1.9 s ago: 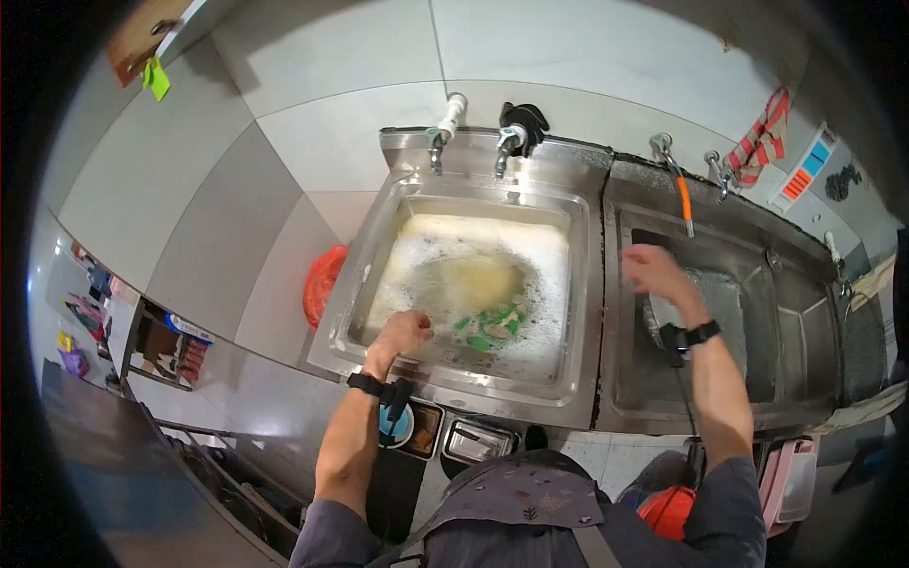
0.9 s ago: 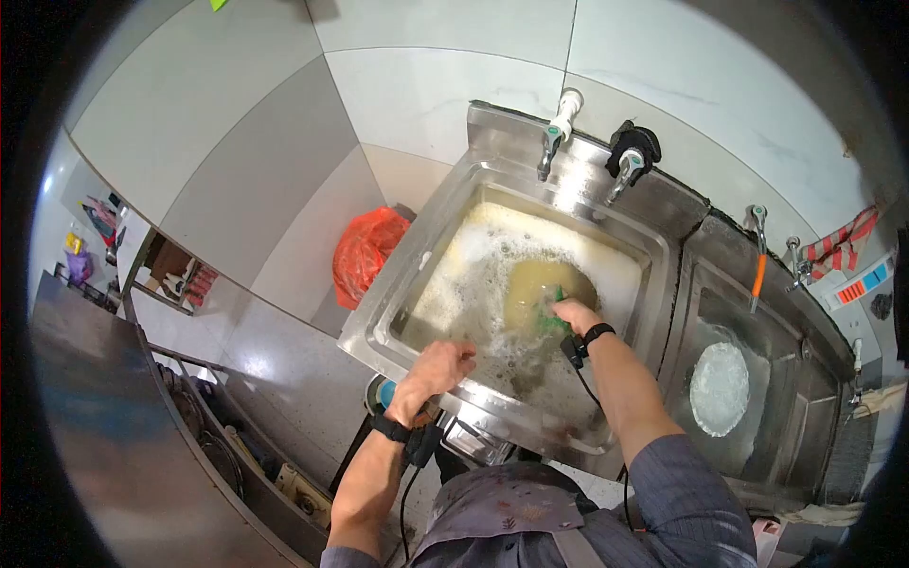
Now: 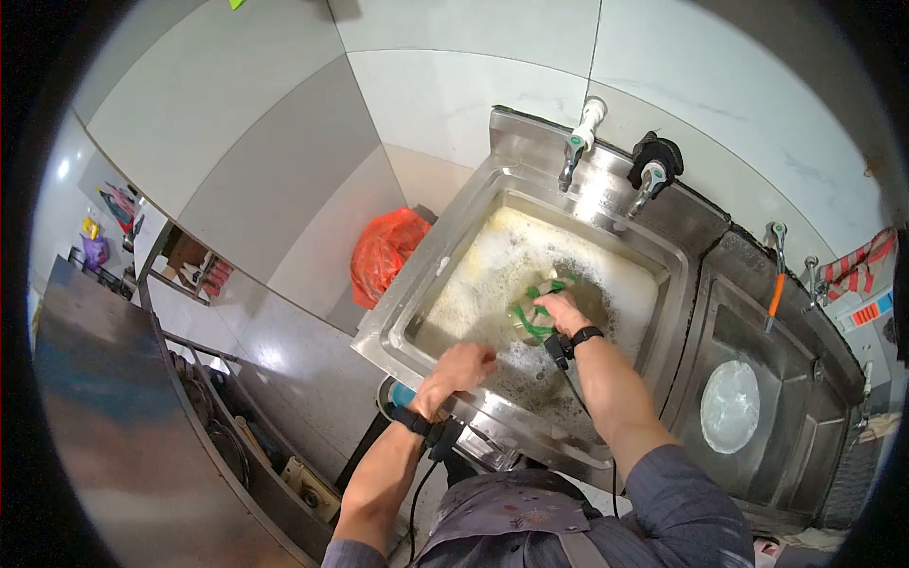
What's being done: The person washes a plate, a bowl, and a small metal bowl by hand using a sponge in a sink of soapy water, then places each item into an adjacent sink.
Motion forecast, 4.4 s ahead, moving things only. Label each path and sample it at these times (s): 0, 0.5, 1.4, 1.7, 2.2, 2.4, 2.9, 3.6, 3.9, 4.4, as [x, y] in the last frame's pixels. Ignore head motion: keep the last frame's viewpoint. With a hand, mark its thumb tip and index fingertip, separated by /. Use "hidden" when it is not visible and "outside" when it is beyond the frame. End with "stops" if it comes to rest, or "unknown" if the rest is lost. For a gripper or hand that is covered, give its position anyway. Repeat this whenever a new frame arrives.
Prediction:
green dishcloth sponge: [537, 311] [571, 328] [583, 340] [591, 323] [538, 372] [538, 374] [557, 348] [552, 327] [546, 344] [569, 321]
cream scalloped plate with green leaf: [540, 301] [539, 302] [550, 352] [551, 352] [572, 348] [558, 357] [558, 362] [560, 332] [565, 322] [561, 340]
left hand: [493, 365]/[491, 358] [488, 329]/[481, 324] [510, 339]/[505, 346] [519, 337]/[514, 337] [523, 350]/[531, 344] [530, 362]/[540, 347] [552, 368]/[560, 334] [551, 316]/[556, 307] [530, 292]/[543, 310] [543, 316]/[546, 310]
right hand: [534, 301]/[542, 297] [574, 324]/[577, 319] [585, 338]/[599, 330] [571, 350]/[582, 329] [543, 362]/[544, 348] [543, 352]/[547, 341] [561, 331]/[567, 319] [557, 313]/[563, 302] [532, 342]/[531, 332] [581, 326]/[586, 309]

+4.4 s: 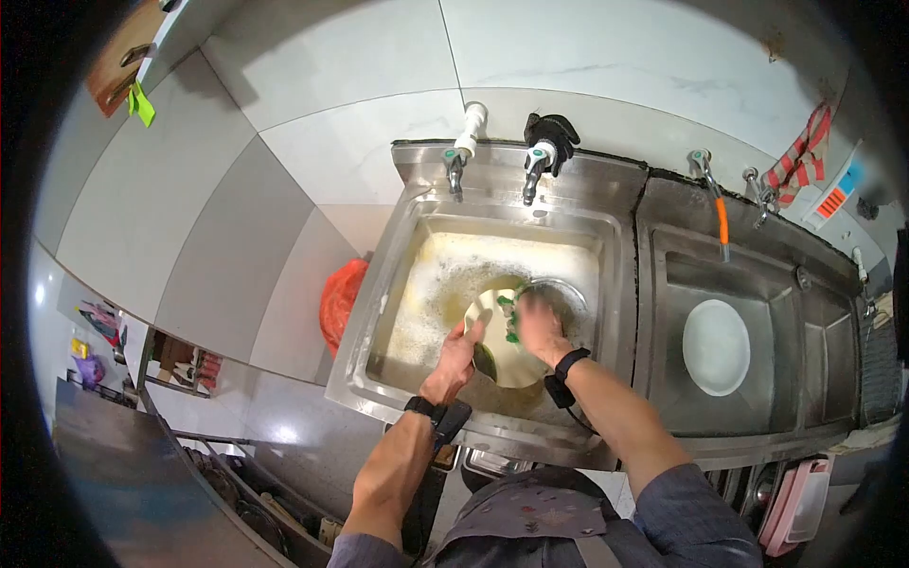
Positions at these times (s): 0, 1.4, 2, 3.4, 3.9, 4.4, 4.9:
green dishcloth sponge: [511, 318] [526, 328] [512, 333] [512, 357] [495, 331] [514, 350] [488, 383]
cream scalloped plate with green leaf: [504, 338] [484, 326] [465, 315] [484, 347] [488, 338] [486, 342] [486, 313]
left hand: [479, 321]/[482, 314] [498, 363]/[488, 338] [462, 332]/[461, 314] [472, 360]/[475, 335] [472, 344]/[475, 327] [471, 351]/[472, 330] [493, 341]/[494, 321]
right hand: [525, 319]/[526, 302] [522, 312]/[533, 300] [516, 314]/[517, 301] [478, 312]/[479, 289] [453, 354]/[453, 324] [494, 310]/[509, 292] [476, 311]/[471, 319]

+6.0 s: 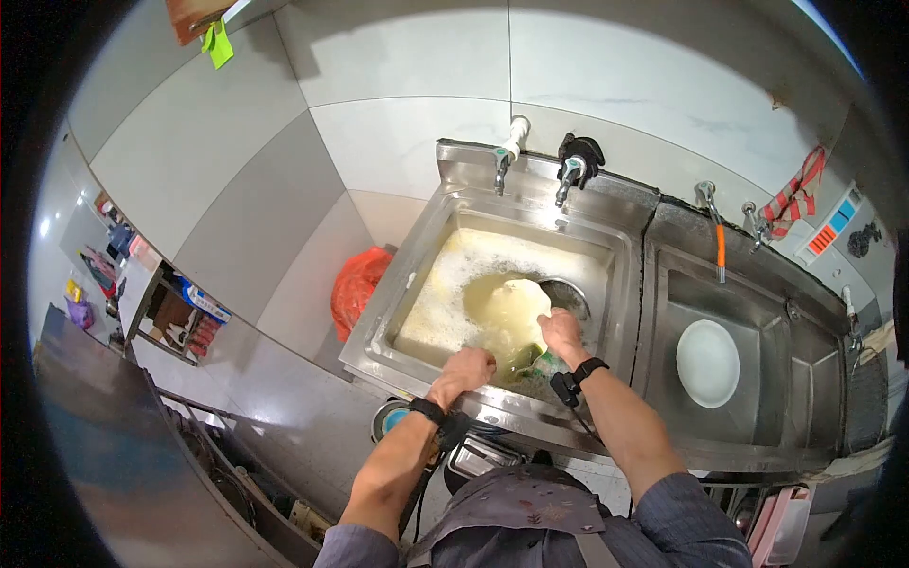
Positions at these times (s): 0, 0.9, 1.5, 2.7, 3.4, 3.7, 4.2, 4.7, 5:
green dishcloth sponge: [544, 365] [544, 365] [544, 365] [529, 335] [542, 329] [524, 300] [525, 329] [504, 320] [532, 333]
cream scalloped plate with green leaf: [517, 321] [566, 295] [733, 369] [706, 357] stops
cream scalloped plate with dark motif: hidden hidden hidden [504, 323] [515, 343] [522, 326] [510, 319] [511, 320] [504, 325]
left hand: [492, 367]/[492, 367] [517, 293]/[525, 278] [498, 341]/[493, 333] [461, 351]/[461, 341] [499, 328]/[498, 325] [511, 324]/[511, 313] [489, 329]/[490, 314] [492, 329]/[490, 313] [488, 321]/[486, 304]
right hand: [540, 318]/[550, 321] [629, 319]/[628, 308] [753, 373]/[761, 377] [537, 326]/[537, 326] [541, 321]/[541, 310] [518, 312]/[530, 298] [537, 331]/[527, 318] [504, 310]/[515, 281] [536, 312]/[542, 301]

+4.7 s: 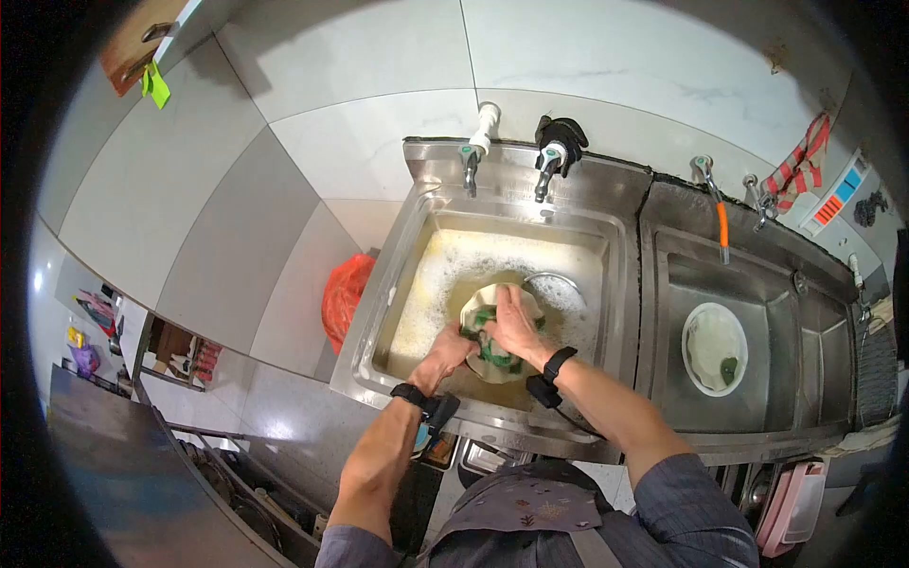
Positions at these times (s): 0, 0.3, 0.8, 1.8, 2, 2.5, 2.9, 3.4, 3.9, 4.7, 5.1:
green dishcloth sponge: [491, 337] [525, 342] [526, 336] [514, 325] [525, 314] [528, 317] [525, 325] [481, 321] [479, 309] [509, 326] [477, 354]
cream scalloped plate with dark motif: [500, 331] [495, 335] [491, 341] [485, 305] [489, 304] [477, 296] [460, 318] [465, 314] [482, 336] [479, 287] [460, 285]
left hand: [480, 344]/[478, 325] [476, 334]/[473, 315] [471, 324]/[465, 322] [463, 325]/[466, 328] [462, 321]/[464, 324] [426, 292]/[438, 296] [437, 320]/[417, 301] [456, 331]/[456, 305] [463, 342]/[467, 321] [471, 315]/[465, 296] [430, 307]/[428, 299]
right hand: [492, 321]/[500, 288] [528, 316]/[533, 302] [518, 311]/[525, 302] [520, 323]/[518, 309] [526, 308]/[540, 279] [530, 298]/[518, 282] [538, 320]/[540, 315] [461, 356]/[453, 339] [462, 336]/[460, 317] [472, 329]/[473, 317] [489, 350]/[481, 341]

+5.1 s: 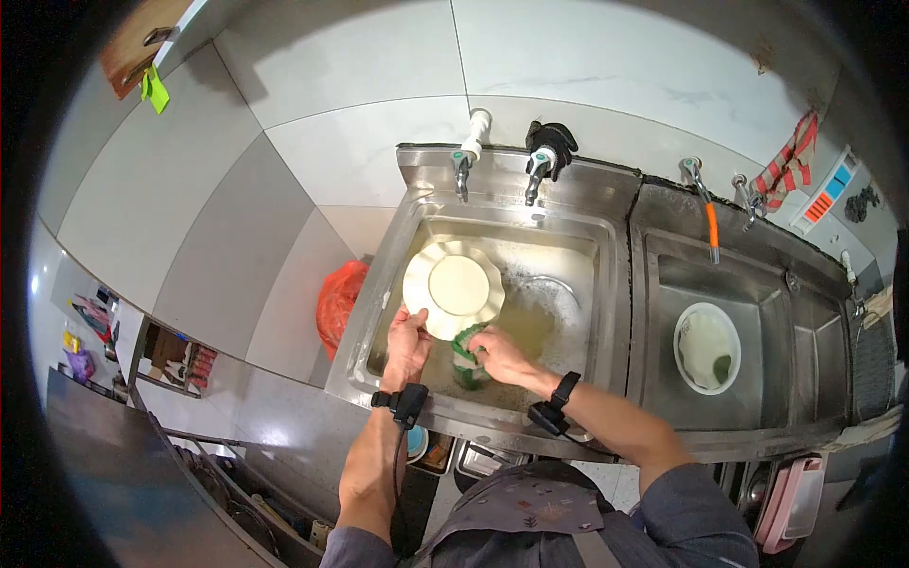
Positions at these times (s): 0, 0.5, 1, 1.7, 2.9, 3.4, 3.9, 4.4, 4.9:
green dishcloth sponge: [470, 355] [515, 352] [515, 352] [515, 352] [523, 331] [492, 351] [515, 348] [502, 340] [523, 325]
cream scalloped plate with dark motif: [453, 288] [483, 306] [658, 297] [722, 350] stops
cream scalloped plate with green leaf: hidden hidden hidden hidden [492, 348] [494, 341] [496, 360] [493, 316] [485, 331]
left hand: [424, 310]/[421, 302] [432, 310]/[442, 309] [468, 335]/[458, 329] [478, 364]/[472, 354] [479, 339]/[478, 331] [476, 316]/[479, 316] [482, 343]/[482, 334] [467, 323]/[461, 314] [457, 324]/[458, 318]
right hand: [482, 351]/[474, 343] [524, 291]/[514, 285] [695, 288]/[692, 280] [636, 288]/[637, 282] [511, 321]/[512, 302] [505, 368]/[497, 356] [514, 319]/[515, 309] [477, 344]/[481, 338] [526, 314]/[534, 311]

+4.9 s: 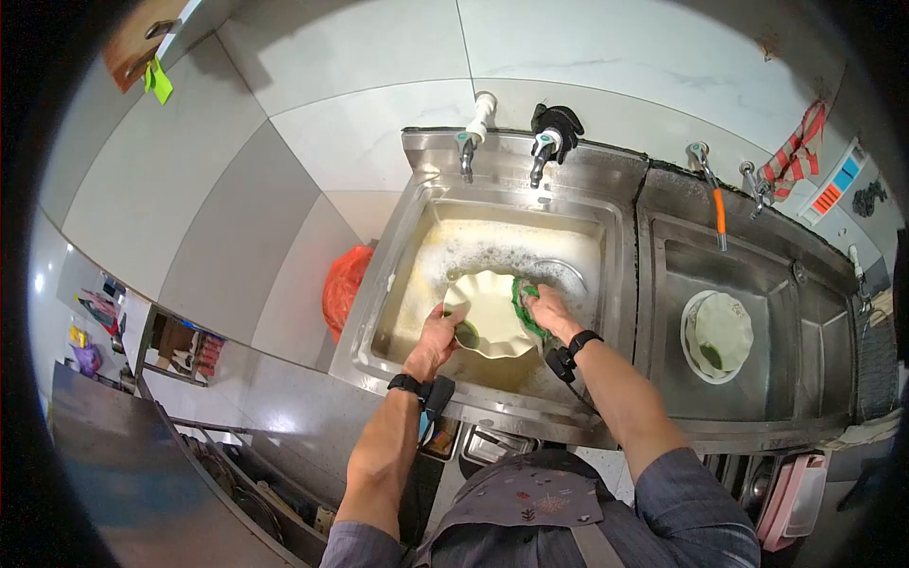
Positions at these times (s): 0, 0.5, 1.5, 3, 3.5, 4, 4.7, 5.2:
green dishcloth sponge: [528, 308] [534, 309] [510, 306] [559, 344] stops
cream scalloped plate with green leaf: [490, 314] [492, 331] [486, 325] [510, 310] [501, 332] [591, 296] [754, 349] [734, 332]
left hand: [462, 306]/[463, 300] [487, 346]/[482, 333] [466, 331]/[469, 324] [472, 366]/[470, 351] [478, 317]/[474, 301] [507, 295]/[514, 268] [509, 338]/[505, 309] [531, 341]/[530, 327]
right hand: [531, 298]/[540, 294] [538, 294]/[542, 291] [494, 285]/[491, 279] [532, 318]/[544, 322] [530, 330]/[541, 327] [635, 315]/[634, 297] [763, 355]/[766, 359] [675, 278]/[679, 273]

